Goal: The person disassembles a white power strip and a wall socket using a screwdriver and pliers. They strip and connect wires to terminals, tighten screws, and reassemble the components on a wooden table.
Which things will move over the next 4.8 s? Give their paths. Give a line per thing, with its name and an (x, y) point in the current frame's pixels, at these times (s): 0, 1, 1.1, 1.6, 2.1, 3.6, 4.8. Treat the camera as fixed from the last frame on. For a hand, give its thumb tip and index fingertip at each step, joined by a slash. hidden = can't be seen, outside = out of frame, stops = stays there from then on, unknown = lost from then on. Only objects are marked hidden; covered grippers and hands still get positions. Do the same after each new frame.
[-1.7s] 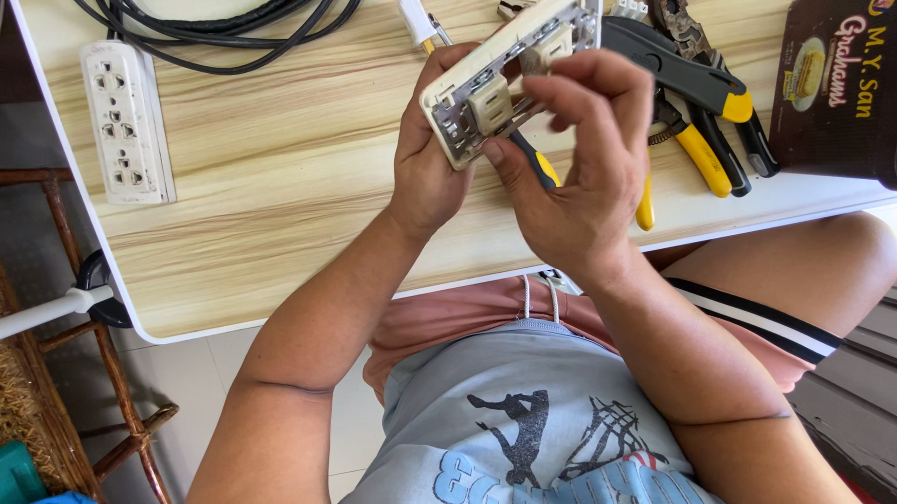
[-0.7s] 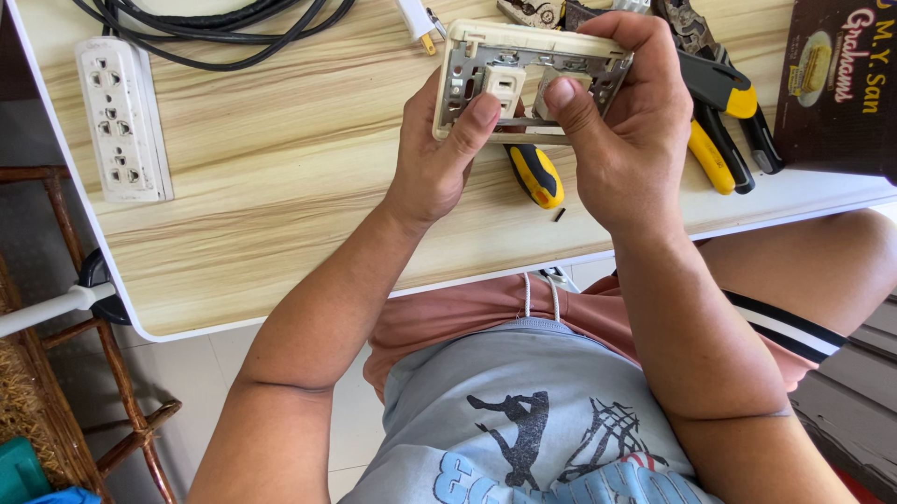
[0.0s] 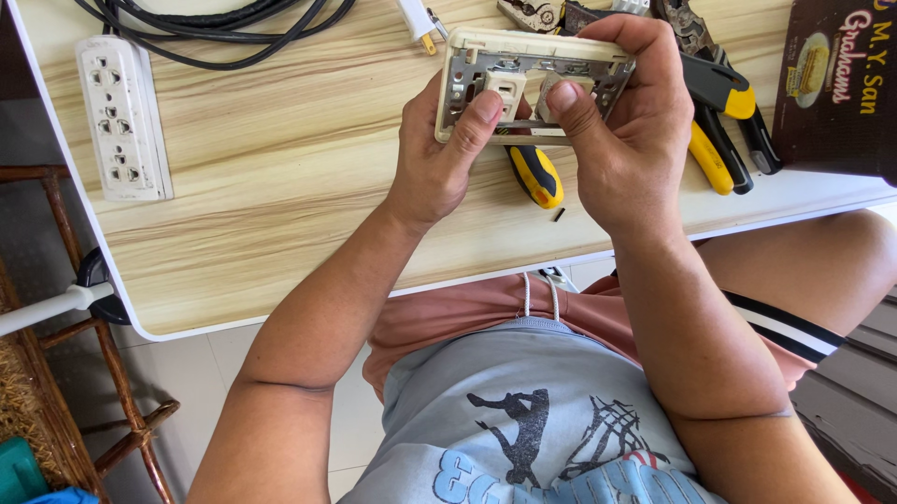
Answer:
cream wall socket plate with two outlets: (533, 88) (458, 31) (455, 27) (473, 54) (494, 56) (491, 60) (501, 77)
black and yellow utility knife: (704, 78) (704, 78) (704, 78) (650, 67) (590, 115) (613, 117) (554, 130)
left hand: (490, 102)/(515, 85) (432, 44)/(441, 21) (430, 43)/(438, 20) (445, 73)/(456, 48) (465, 77)/(460, 15) (468, 72)/(471, 34) (487, 85)/(483, 55)
right hand: (555, 83)/(589, 37) (712, 146)/(721, 135) (712, 145)/(720, 133) (664, 104)/(666, 49) (637, 143)/(620, 88) (608, 123)/(622, 153) (573, 141)/(606, 118)

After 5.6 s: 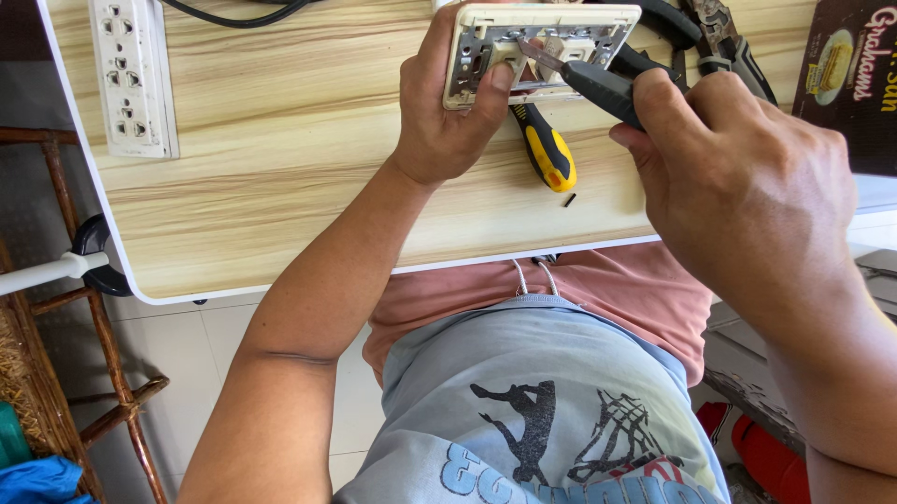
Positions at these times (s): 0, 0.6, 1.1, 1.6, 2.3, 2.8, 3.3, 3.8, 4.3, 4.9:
cream wall socket plate with two outlets: (537, 55) (534, 68) (529, 52) (518, 41) (520, 42) (574, 52) (575, 72) (579, 78) (574, 86) (564, 93)
black and yellow utility knife: (612, 92) (627, 94) (594, 98) (587, 85) (596, 91) (732, 93) (673, 90) (664, 100) (659, 106) (639, 110)
left hand: (503, 68)/outside (506, 80)/(498, 6) (503, 61)/outside (496, 50)/outside (495, 49)/outside (535, 92)/(538, 49) (552, 125)/(550, 69) (544, 107)/(543, 52) (542, 116)/(515, 113) (536, 109)/(526, 102)
right hand: (614, 128)/(651, 97) (639, 128)/(669, 89) (597, 138)/(618, 77) (595, 127)/(609, 60) (599, 127)/(610, 63) (650, 115)/(657, 120) (602, 99)/(603, 115) (597, 111)/(588, 123) (603, 109)/(596, 120) (606, 116)/(585, 133)

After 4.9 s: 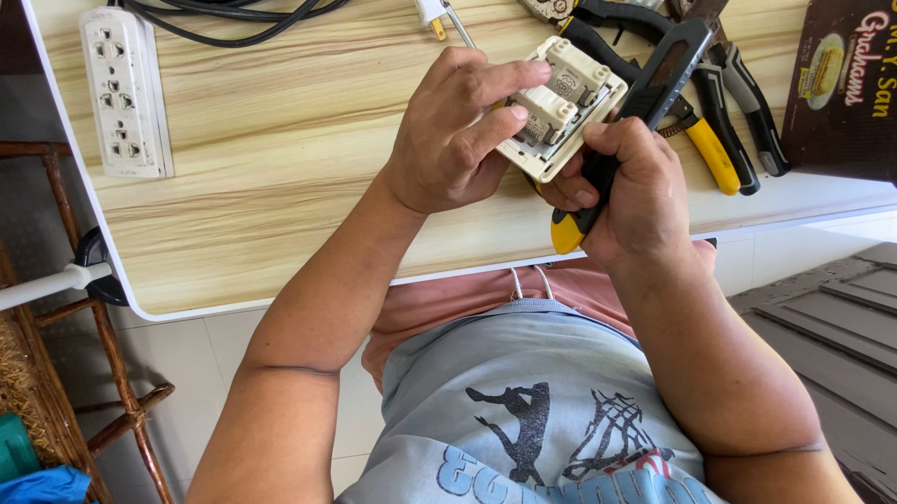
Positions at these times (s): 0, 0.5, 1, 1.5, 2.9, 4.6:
cream wall socket plate with two outlets: (558, 108) (555, 115) (535, 85) (525, 78) (638, 145) (599, 163)
black and yellow utility knife: (634, 123) (631, 127) (635, 125) (636, 128) (651, 143) (651, 143)
left hand: (531, 123)/(518, 120) (531, 128)/(504, 135) (531, 108)/(482, 72) (509, 75)/(469, 51) (638, 94)/(638, 72) (596, 138)/(570, 103)
right hand: (600, 130)/(580, 146) (602, 131)/(582, 157) (608, 112)/(582, 137) (596, 132)/(584, 147) (840, 164)/(861, 138) unknown

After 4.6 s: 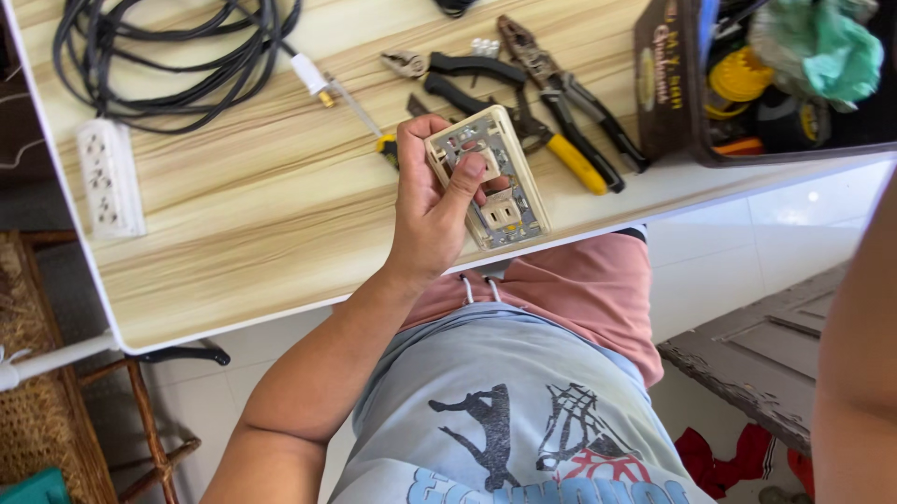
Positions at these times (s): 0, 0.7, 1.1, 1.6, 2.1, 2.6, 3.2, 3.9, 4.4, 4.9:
cream wall socket plate with two outlets: (488, 178) (431, 182) (411, 182) (393, 167) (388, 160) (372, 178) (405, 201) (424, 152) (376, 155) (377, 154)
large yellow and black flathead screwdriver: hidden (626, 168) (592, 221) (546, 230) (509, 245) (568, 220) (581, 182) (538, 153) (570, 247) (538, 218)
left hand: (475, 157)/(457, 132) (424, 178)/(396, 166) (405, 181)/(380, 171) (404, 177)/(374, 165) (395, 169)/(370, 160) (327, 153)/(321, 119) (403, 146)/(430, 158) (420, 209)/(417, 154) (392, 176)/(371, 157) (396, 167)/(368, 151)

